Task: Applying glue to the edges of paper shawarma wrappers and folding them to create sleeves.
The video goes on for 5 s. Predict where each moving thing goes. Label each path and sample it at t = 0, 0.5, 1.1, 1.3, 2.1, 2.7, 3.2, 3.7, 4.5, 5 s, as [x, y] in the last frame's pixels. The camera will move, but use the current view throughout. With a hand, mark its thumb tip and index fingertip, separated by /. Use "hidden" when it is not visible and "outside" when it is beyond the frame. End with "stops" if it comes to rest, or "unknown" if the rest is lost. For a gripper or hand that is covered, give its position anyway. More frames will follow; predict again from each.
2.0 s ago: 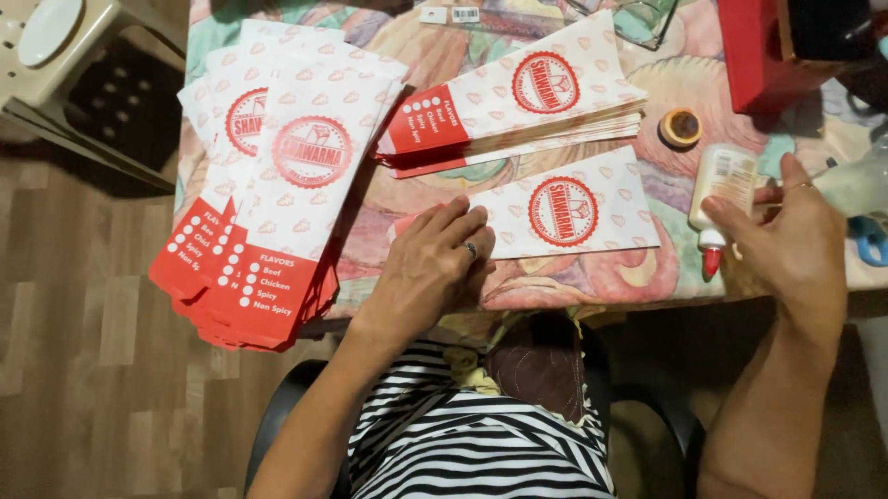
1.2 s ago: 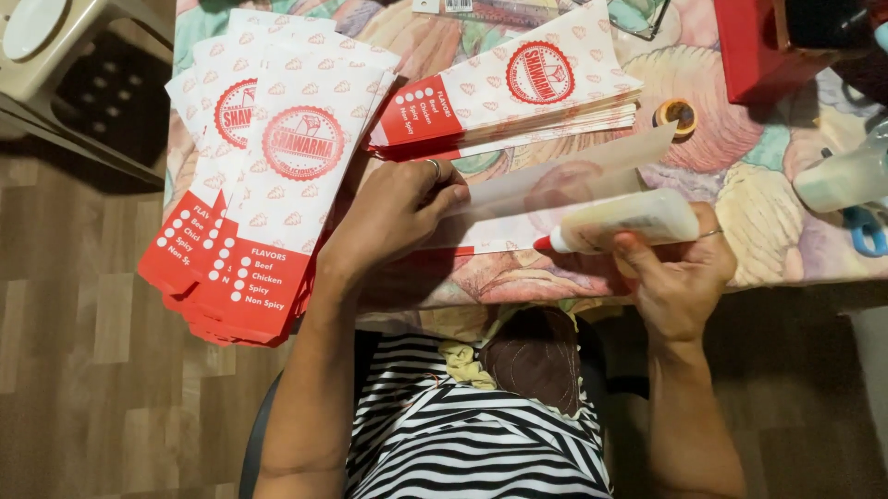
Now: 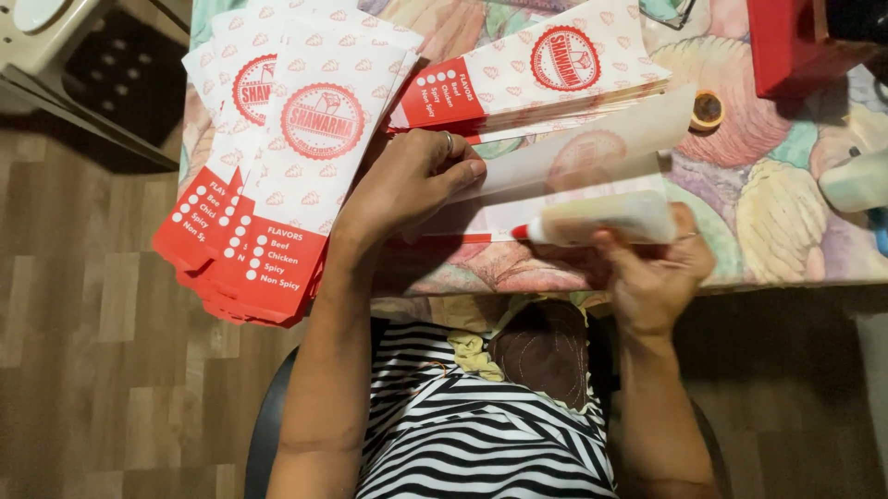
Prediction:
glue bottle with red nozzle: [599, 222] [521, 212] [736, 189] [746, 196] [746, 196] [746, 196] [746, 196] [736, 205] [653, 214] [766, 218]
red and white shawarma wrapper: [548, 177] [555, 178] [544, 199] [547, 197] [542, 199] [535, 240] [308, 148] stops
red and white shawarma wrapper: [529, 69] [529, 69] [529, 69] [529, 69] [529, 69] [529, 69] [537, 122] [540, 195] [542, 179] [544, 181]
left hand: [478, 166]/[469, 184] [484, 166]/[481, 183] [529, 228]/[523, 189] [533, 230]/[530, 189] [552, 277]/[523, 207] [474, 269]/[478, 226] [276, 161]/[242, 113] [505, 243]/[489, 219] [478, 176]/[458, 189] [480, 168]/[458, 189]
right hand: [597, 230]/[637, 220] [525, 228]/[554, 203] [714, 190]/[731, 161] [541, 220]/[542, 172] [596, 213]/[614, 151] [648, 110]/[649, 82] [582, 160]/[575, 130] [728, 191]/[777, 158] [652, 213]/[696, 197] [766, 208]/[829, 202]

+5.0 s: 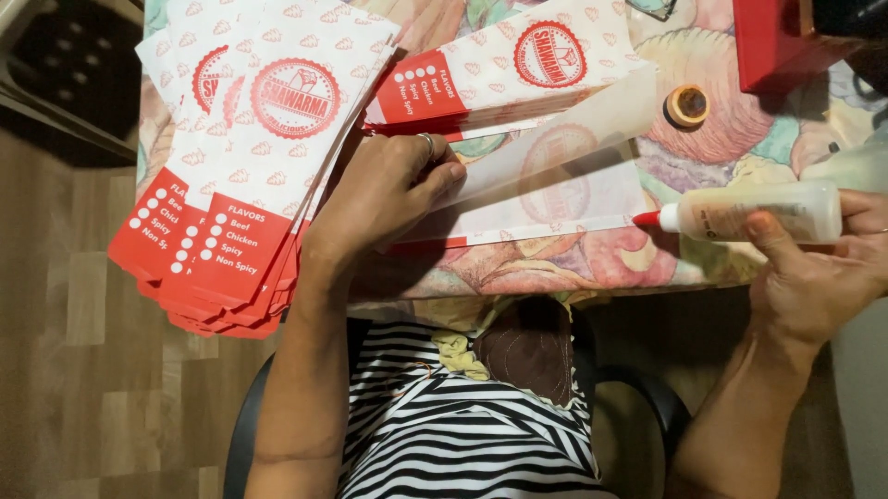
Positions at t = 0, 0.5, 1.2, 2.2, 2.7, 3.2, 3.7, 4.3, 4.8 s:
glue bottle with red nozzle: [746, 215] [532, 224] [726, 181] [727, 190] stops
round brown and grey cloth with yellow frill: [520, 348] [520, 348] [520, 348] [520, 348] [520, 348] [514, 355] [673, 351] [453, 123] [453, 55]
red and white shawarma wrapper: [524, 180] [518, 163] [521, 192] [517, 191] [495, 248] [280, 166] [281, 173] stops
left hand: [458, 167]/[436, 188] [447, 161]/[446, 173] [506, 224]/[497, 200] [523, 303]/[498, 211] [452, 275]/[471, 253] [240, 197]/[207, 183] [435, 245]/[426, 216] [442, 122]/[460, 48] [414, 4]/[431, 17]
right hand: [746, 205]/[807, 198] [538, 230]/[579, 206] [731, 158]/[790, 135] [578, 189]/[606, 129] [580, 336]/[572, 332] [517, 339]/[536, 327] [706, 339]/[729, 318] [459, 203]/[460, 52] [515, 286]/[507, 150]

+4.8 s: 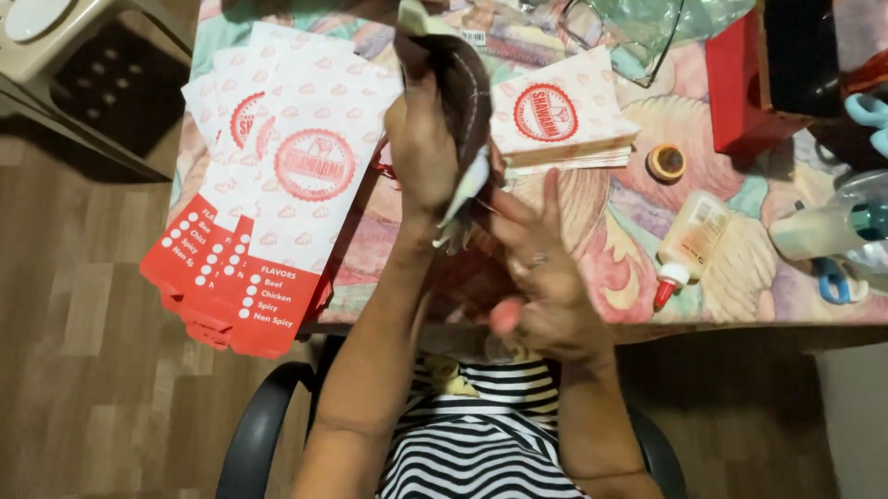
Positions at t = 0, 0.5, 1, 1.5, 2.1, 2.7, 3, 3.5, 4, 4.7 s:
round brown and grey cloth with yellow frill: [455, 118] [531, 209] [527, 242] [553, 222] [584, 207] [577, 237] [527, 174] [514, 206] [551, 175] [510, 212]
left hand: [425, 76]/[438, 86] [534, 161]/[527, 161] [523, 145]/[520, 226] [556, 281]/[541, 171] [564, 316]/[567, 289] [561, 308]/[563, 276] [523, 214]/[557, 208] [472, 133]/[488, 178] [542, 187]/[530, 155] [529, 168]/[525, 195]
right hand: [496, 312]/[496, 197] [475, 259]/[514, 172] [526, 283]/[512, 258] [575, 237]/[557, 210] [613, 165]/[586, 165] [607, 193]/[599, 186] [531, 213]/[512, 143] [504, 290]/[502, 271] [506, 182]/[505, 125] [502, 221]/[496, 216]

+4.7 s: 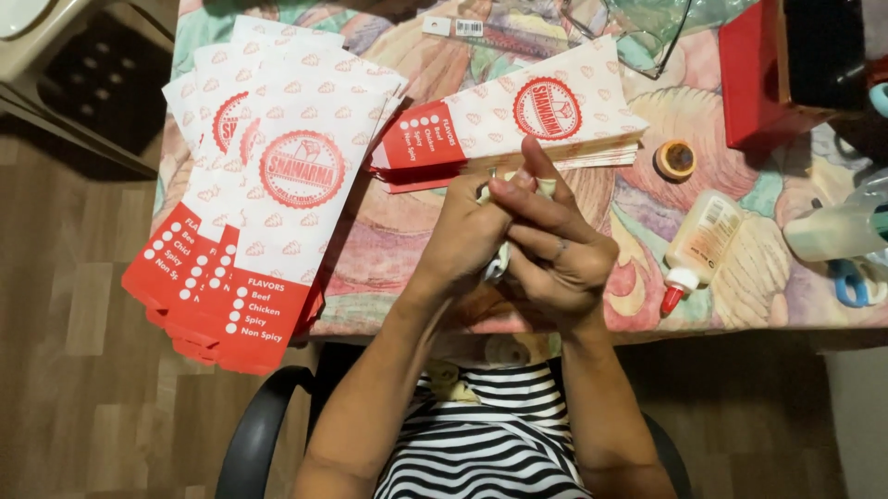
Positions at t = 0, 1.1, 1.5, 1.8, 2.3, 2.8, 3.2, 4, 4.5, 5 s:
round brown and grey cloth with yellow frill: [511, 222] [568, 215] [548, 236] [483, 287] [566, 299] [613, 233] [539, 191] [604, 284] [553, 361] [532, 187]
left hand: [531, 172]/[527, 202] [559, 280]/[556, 256] [557, 323]/[498, 159] [553, 229]/[513, 129] [523, 298]/[429, 170] [589, 311]/[600, 263] [540, 248]/[522, 181] [574, 320]/[596, 270] [571, 366]/[535, 345] [497, 236]/[546, 238]
right hand: [502, 230]/[496, 225] [581, 221]/[587, 167] [536, 275]/[519, 222] [476, 288]/[491, 276] [573, 271]/[555, 275] [655, 268]/[606, 241] [528, 265]/[543, 198] [580, 240]/[617, 188] [510, 331]/[562, 240] [476, 362]/[505, 226]

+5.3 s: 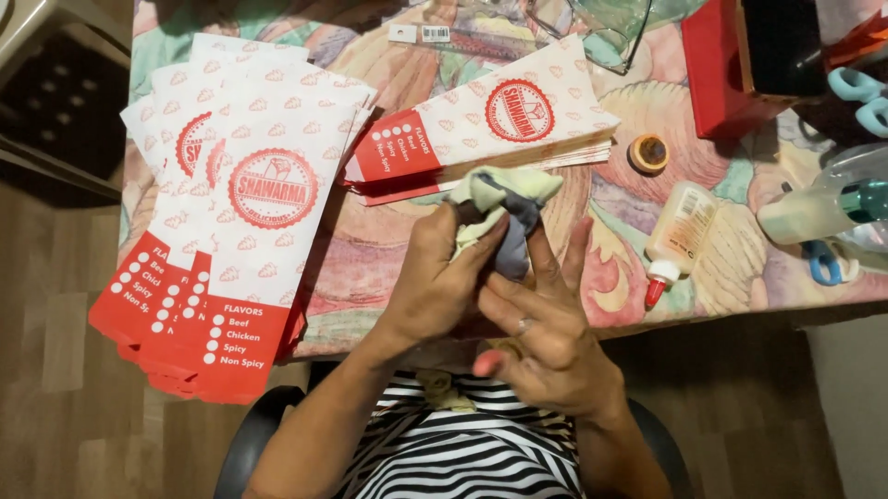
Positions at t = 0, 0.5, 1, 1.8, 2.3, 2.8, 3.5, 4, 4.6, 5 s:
glue bottle with red nozzle: [680, 233] [680, 233] [680, 233] [680, 233] [754, 226] [745, 260] [647, 246] [591, 235] [709, 231] [611, 237]
round brown and grey cloth with yellow frill: [499, 215] [547, 247] [554, 370] [495, 375] stops
red and white shawarma wrapper: [481, 122] [481, 122] [481, 122] [499, 160] [486, 220] [482, 215] [488, 217] [490, 207] [495, 202] [490, 198]
left hand: [502, 217]/[508, 213] [567, 286]/[545, 288] [469, 194]/[426, 195] [452, 210]/[447, 197] [437, 262]/[429, 261] [433, 262]/[426, 247] [424, 244]/[418, 245] [413, 224]/[413, 230] [413, 214]/[412, 229] [409, 210]/[407, 224]
right hand: [481, 371]/[472, 289] [542, 266]/[554, 229] [558, 385]/[546, 349] [723, 201]/[746, 186] [796, 210]/[784, 194] [753, 261]/[790, 255] [665, 248]/[725, 224] [600, 232]/[646, 223] [726, 220]/[771, 224] [630, 238]/[672, 219]

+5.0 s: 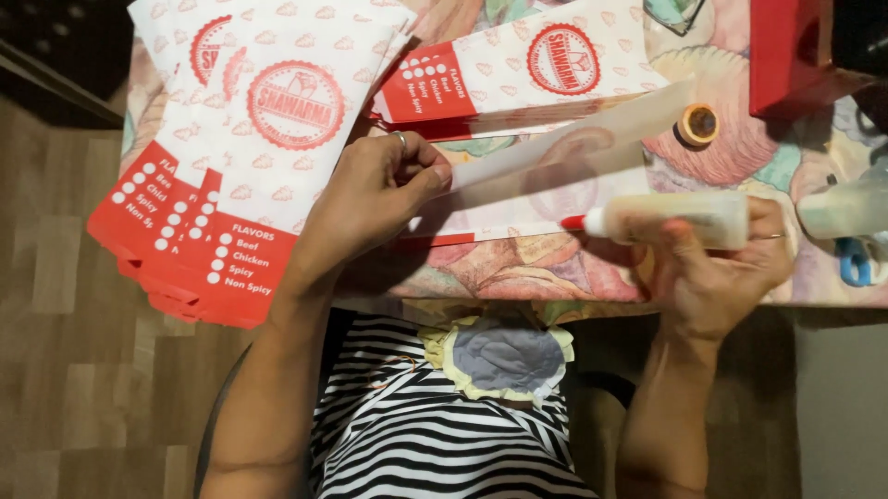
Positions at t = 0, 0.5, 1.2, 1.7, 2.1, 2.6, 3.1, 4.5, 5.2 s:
glue bottle with red nozzle: [666, 222] [474, 226] [723, 186] [732, 187] stops
red and white shawarma wrapper: [534, 166] [531, 162] [520, 182] [519, 181] [523, 180] [525, 190] [518, 223] [484, 217] [276, 127]
red and white shawarma wrapper: [523, 69] [523, 69] [523, 69] [523, 69] [523, 69] [523, 69] [523, 69] [516, 60] [527, 194]
left hand: [445, 170]/[440, 186] [440, 172]/[444, 178] [474, 251]/[481, 227] [464, 240]/[472, 225] [470, 257]/[474, 227] [453, 277]/[479, 237] [504, 249]/[516, 189] [407, 237]/[404, 191] [470, 227]/[462, 217]
right hand: [676, 225]/[720, 210] [486, 234]/[522, 204] [739, 167]/[779, 140] [558, 227]/[553, 217] [545, 228]/[540, 201] [617, 235]/[652, 191] [512, 244]/[520, 173] [575, 122]/[565, 62] [732, 211]/[808, 173]

